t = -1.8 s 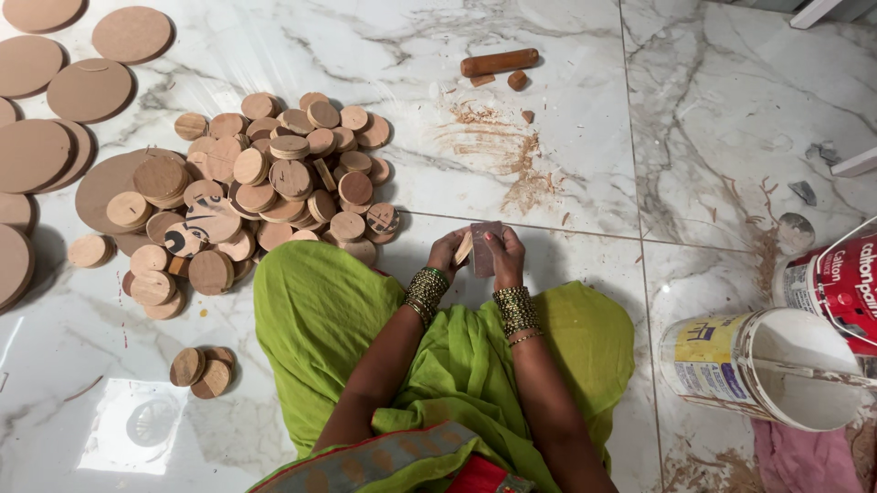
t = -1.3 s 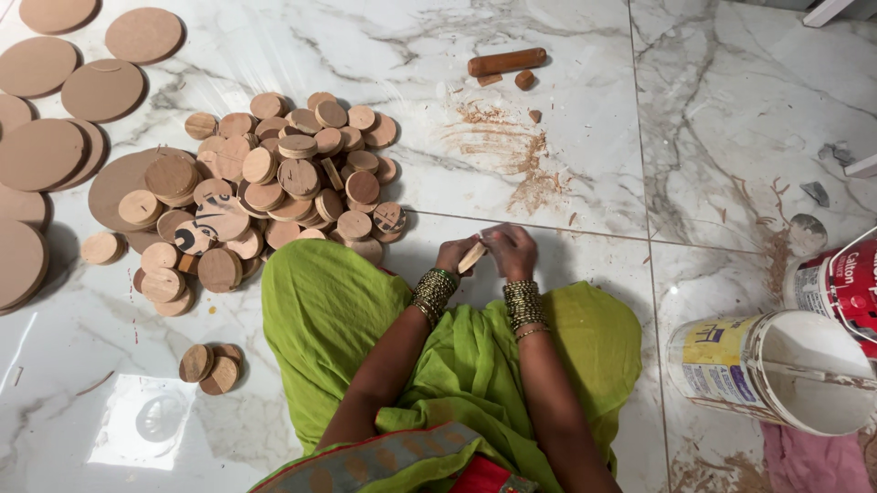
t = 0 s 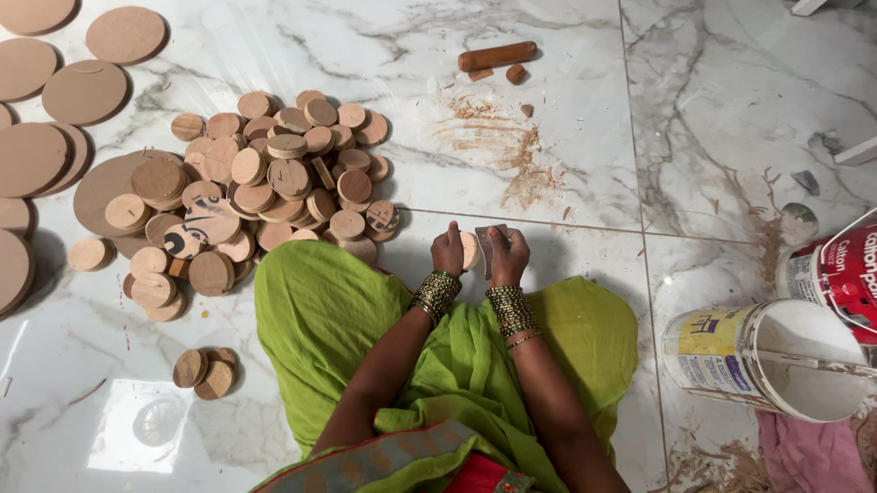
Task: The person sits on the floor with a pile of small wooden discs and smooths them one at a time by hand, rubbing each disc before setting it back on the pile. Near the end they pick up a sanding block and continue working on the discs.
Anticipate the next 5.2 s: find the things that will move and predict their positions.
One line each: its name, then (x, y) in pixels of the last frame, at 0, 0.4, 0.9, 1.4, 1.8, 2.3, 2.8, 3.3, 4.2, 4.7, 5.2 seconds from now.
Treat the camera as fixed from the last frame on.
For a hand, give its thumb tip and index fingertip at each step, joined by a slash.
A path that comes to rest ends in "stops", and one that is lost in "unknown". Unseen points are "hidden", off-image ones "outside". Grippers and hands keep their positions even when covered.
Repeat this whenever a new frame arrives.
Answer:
small light wooden disc: (467, 251) (473, 254) (463, 225) (443, 230) (466, 245) (461, 242) (463, 248) (459, 244) (469, 247) (469, 248) (459, 243)
brown sandpaper piece: (489, 246) (494, 244) (476, 251) (466, 261) (487, 244) (471, 254) (477, 247) (473, 249) (490, 245) (489, 249) (472, 257)
left hand: (453, 208)/(464, 235) (464, 208)/(471, 232) (468, 214)/(463, 204) (433, 199)/(450, 207) (466, 210)/(477, 223) (458, 211)/(470, 217) (467, 212)/(479, 222) (458, 211)/(473, 219) (471, 214)/(477, 224) (468, 210)/(474, 227) (459, 208)/(467, 224)
right hand: (489, 220)/(492, 225) (496, 217)/(496, 219) (474, 228)/(470, 234) (461, 235)/(458, 237) (487, 217)/(484, 222) (469, 229)/(470, 232) (478, 224)/(476, 226) (476, 224)/(477, 229) (488, 218)/(488, 226) (488, 220)/(491, 229) (480, 223)/(487, 231)

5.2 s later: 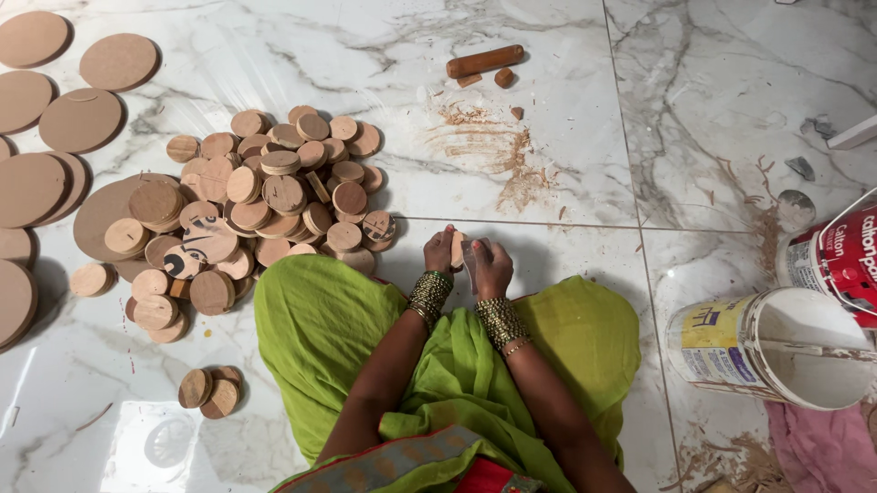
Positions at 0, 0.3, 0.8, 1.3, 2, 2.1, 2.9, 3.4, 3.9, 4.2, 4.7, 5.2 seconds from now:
small light wooden disc: (456, 248) (471, 250) (455, 255) (449, 249) (468, 257) (473, 253) (463, 255) (457, 252) (458, 257) (447, 248) (470, 267) (333, 173)
brown sandpaper piece: (470, 262) (491, 249) (467, 254) (462, 263) (485, 253) (497, 248) (482, 250) (473, 255) (474, 252) (461, 264) (487, 243) (510, 245)
left hand: (455, 214)/(464, 229) (474, 215)/(481, 218) (448, 213)/(463, 229) (440, 211)/(458, 237) (462, 216)/(476, 226) (474, 222)/(473, 216) (464, 216)/(472, 235) (453, 213)/(465, 228) (437, 218)/(463, 235) (428, 210)/(446, 236) (479, 215)/(476, 215) (324, 170)/(325, 160)
right hand: (476, 228)/(484, 235) (498, 216)/(494, 228) (464, 233)/(474, 239) (468, 234)/(473, 237) (489, 223)/(490, 229) (504, 218)/(501, 226) (480, 228)/(490, 236) (474, 231)/(484, 239) (474, 227)/(485, 237) (465, 238)/(475, 242) (486, 221)/(496, 231) (514, 213)/(512, 226)

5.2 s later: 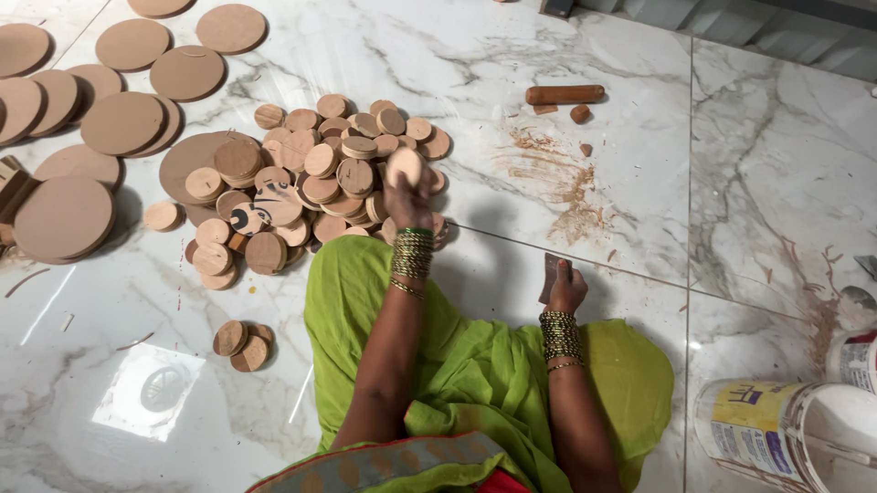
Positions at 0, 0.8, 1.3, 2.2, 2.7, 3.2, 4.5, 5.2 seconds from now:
small light wooden disc: (404, 168) (324, 161) stops
brown sandpaper piece: (551, 275) (516, 278) (466, 315) (479, 271) (512, 282) (542, 264) (675, 291) (639, 258)
left hand: (394, 164)/(395, 155) (370, 179)/(352, 189) (410, 198)/(395, 194) (413, 207)/(411, 197) (423, 211)/(419, 200) (442, 207)/(437, 196) (422, 189)/(419, 178) (252, 219)/(242, 204)
right hand: (563, 245)/(557, 258) (512, 264)/(523, 254) (473, 314)/(469, 309) (476, 262)/(484, 265) (509, 270)/(525, 268) (539, 256)/(551, 266) (682, 281)/(690, 276) (571, 401)/(575, 400)

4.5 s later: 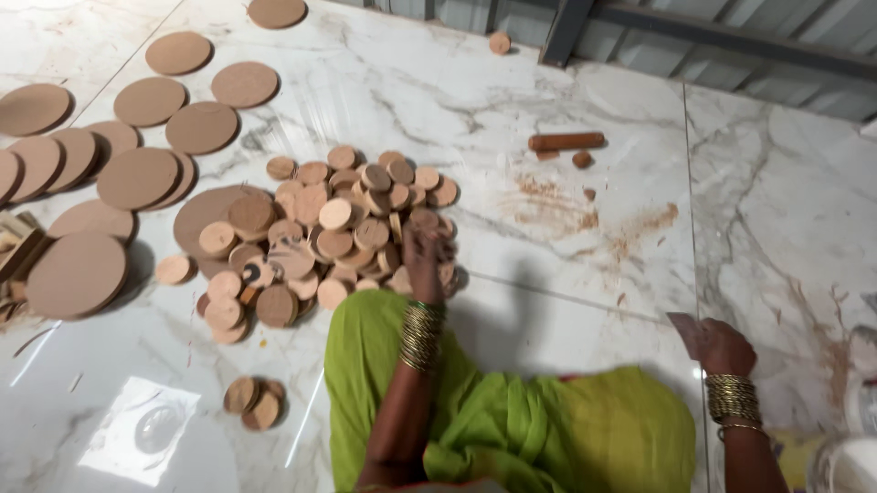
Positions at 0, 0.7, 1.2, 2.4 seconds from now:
brown sandpaper piece: (685, 331) (646, 298) (620, 276) (490, 220)
left hand: (430, 236)/(427, 224) (271, 280)/(260, 266) (301, 253)/(295, 245) (255, 341)/(259, 334)
right hand: (691, 321)/(698, 316) (585, 447)/(590, 446) (620, 274)/(629, 282) (499, 230)/(506, 225)

